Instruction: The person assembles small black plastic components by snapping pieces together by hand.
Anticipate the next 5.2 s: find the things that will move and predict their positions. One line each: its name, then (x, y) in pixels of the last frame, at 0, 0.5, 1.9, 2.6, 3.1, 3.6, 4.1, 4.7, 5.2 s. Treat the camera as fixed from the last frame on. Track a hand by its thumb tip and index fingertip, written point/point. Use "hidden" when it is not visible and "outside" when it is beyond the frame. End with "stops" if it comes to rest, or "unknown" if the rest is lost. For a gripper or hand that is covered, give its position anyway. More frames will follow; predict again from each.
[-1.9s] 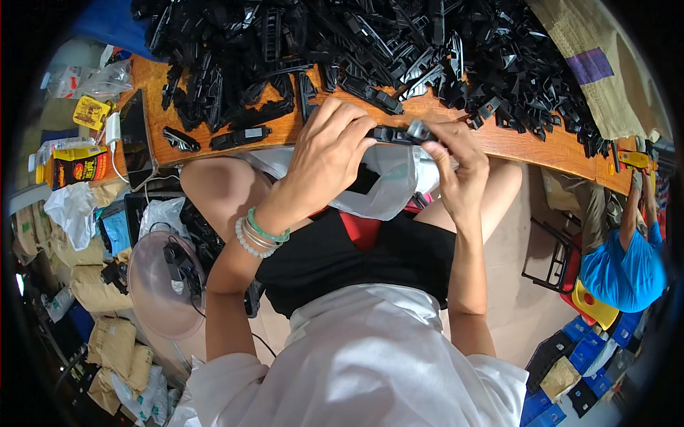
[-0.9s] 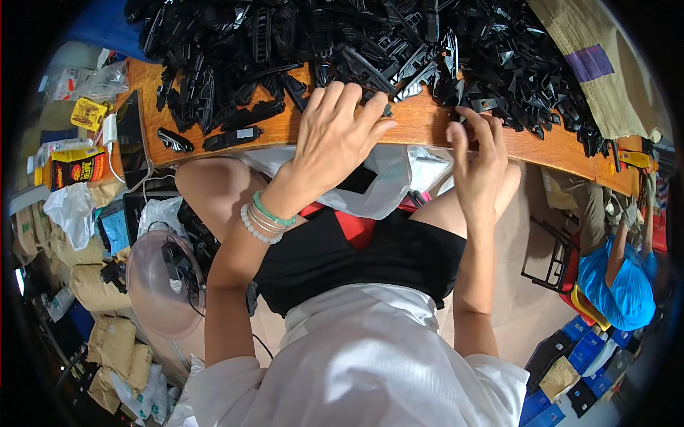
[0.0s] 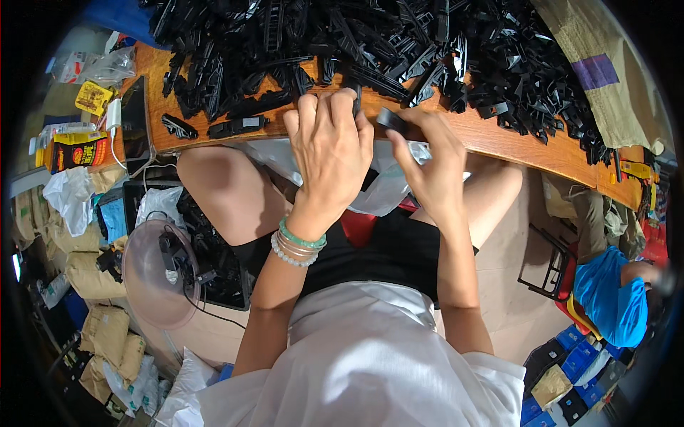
long black plastic base: (352, 101) (390, 121) hidden hidden hidden hidden hidden hidden hidden
small black plastic cover: (393, 121) (418, 125) hidden hidden hidden hidden hidden hidden hidden
long black plastic base: hidden (384, 100) (389, 100) (383, 107) (389, 115) (389, 115) (384, 114) hidden hidden
small black plastic cover: hidden hidden hidden (462, 98) (466, 93) (420, 121) (399, 120) hidden hidden
long black plastic base: hidden hidden hidden (342, 71) (342, 71) (342, 71) (342, 71) (350, 91) (361, 111)
small black plastic cover: hidden hidden hidden hidden hidden hidden hidden (462, 98) (449, 103)
left hand: (359, 117)/(350, 100) (367, 123)/(380, 104) (371, 112)/(382, 96) (363, 114)/(364, 97) (369, 118)/(370, 101) (367, 118)/(372, 101) (368, 121)/(375, 104) (336, 103)/(358, 86) (354, 122)/(362, 103)
right hand: (395, 136)/(408, 117) (424, 135)/(430, 115) (467, 124)/(463, 97) (456, 105)/(458, 85) (452, 106)/(456, 82) (422, 132)/(432, 113) (407, 143)/(411, 119) (459, 102)/(467, 85) (451, 119)/(448, 96)

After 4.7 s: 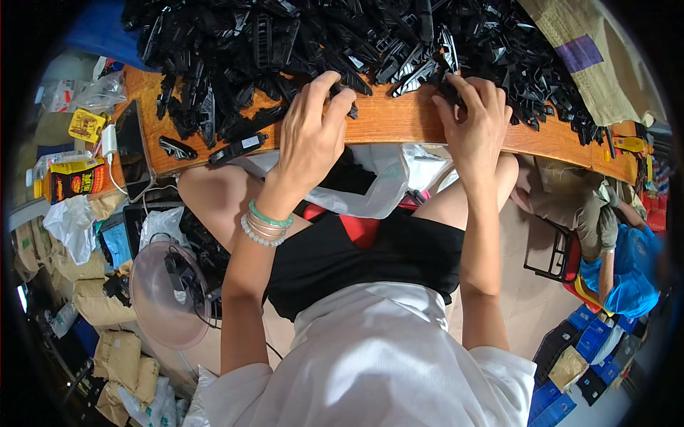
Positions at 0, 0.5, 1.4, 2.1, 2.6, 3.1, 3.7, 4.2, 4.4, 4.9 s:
long black plastic base: (342, 99) (355, 119) (371, 143) hidden hidden hidden hidden hidden hidden hidden
small black plastic cover: (451, 94) (439, 100) (395, 142) hidden hidden hidden hidden hidden hidden hidden
long black plastic base: (351, 76) (351, 76) (351, 76) (352, 86) (391, 126) (389, 126) hidden hidden hidden hidden
small black plastic cover: hidden hidden hidden (449, 81) (430, 123) (405, 128) hidden hidden hidden hidden
long black plastic base: (417, 78) (417, 78) (417, 78) (417, 78) (417, 78) (417, 78) (398, 101) (394, 117) (390, 119) hidden
small black plastic cover: hidden hidden hidden hidden hidden hidden (460, 104) (423, 120) (406, 121) hidden
left hand: (329, 111)/(348, 92) (348, 128)/(354, 110) (365, 130)/(363, 109) (349, 102)/(358, 87) (373, 129)/(377, 112) (385, 138)/(383, 118) (385, 122)/(387, 106) (366, 120)/(373, 106) (372, 125)/(378, 110) (403, 85)/(409, 66)
right hand: (449, 98)/(455, 81) (442, 116)/(437, 94) (405, 155)/(402, 133) (446, 93)/(444, 84) (428, 137)/(436, 119) (411, 149)/(411, 126) (469, 113)/(467, 91) (429, 134)/(428, 116) (414, 132)/(412, 111) (445, 104)/(454, 88)

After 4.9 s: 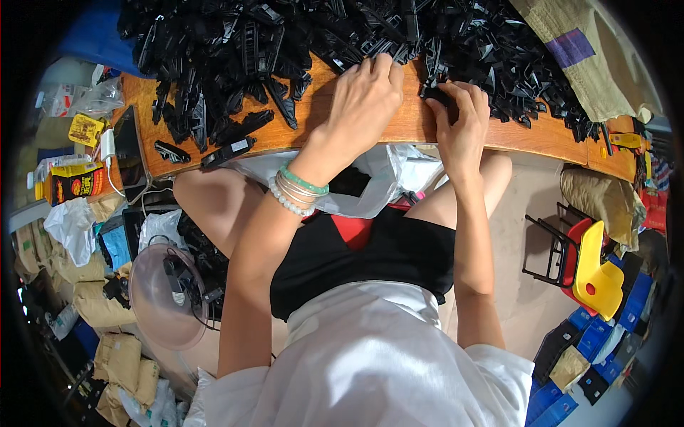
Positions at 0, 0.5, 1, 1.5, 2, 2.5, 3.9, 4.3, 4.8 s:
long black plastic base: (379, 53) (390, 100) (380, 118) hidden hidden hidden hidden hidden hidden
small black plastic cover: (438, 97) (435, 100) (395, 120) hidden hidden hidden hidden hidden hidden
long black plastic base: hidden (381, 65) (381, 65) (385, 71) (387, 116) (383, 122) hidden hidden hidden
small black plastic cover: hidden hidden hidden (440, 93) (436, 102) (397, 123) hidden hidden hidden
long black plastic base: hidden hidden hidden hidden hidden hidden (397, 117) (390, 122) (385, 126)
small black plastic cover: hidden hidden hidden hidden hidden hidden hidden (491, 101) (414, 127)
left hand: (391, 85)/(396, 67) (374, 108)/(370, 94) (375, 126)/(369, 110) (376, 87)/(364, 80) (369, 122)/(365, 108) (378, 129)/(373, 114) (377, 126)/(381, 109) (369, 130)/(374, 114) (363, 132)/(366, 116)
right hand: (434, 103)/(443, 87) (435, 108)/(433, 92) (400, 139)/(400, 117) (430, 98)/(443, 79) (443, 112)/(439, 92) (403, 138)/(399, 114) (480, 107)/(487, 92) (486, 105)/(494, 93) (413, 143)/(412, 116)

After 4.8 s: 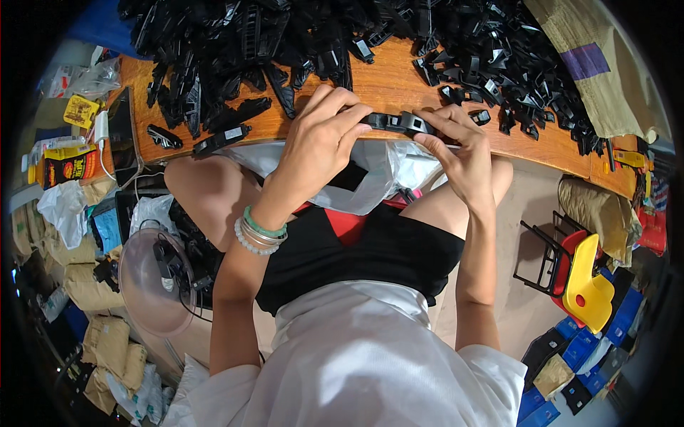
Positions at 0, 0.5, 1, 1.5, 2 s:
long black plastic base: (387, 122) (360, 158) hidden hidden hidden
small black plastic cover: (417, 125) (378, 157) hidden hidden hidden
long black plastic base: (360, 48) (360, 48) (362, 52) (394, 92) (397, 113)
small black plastic cover: (450, 95) (450, 95) (436, 102) (422, 103) (413, 117)
left hand: (364, 127)/(367, 110) (356, 128)/(356, 107) (372, 105)/(394, 87) (371, 89)/(379, 70) (382, 96)/(390, 83)
right hand: (415, 141)/(416, 113) (400, 165)/(391, 143) (444, 109)/(445, 96) (424, 110)/(427, 91) (408, 121)/(414, 101)

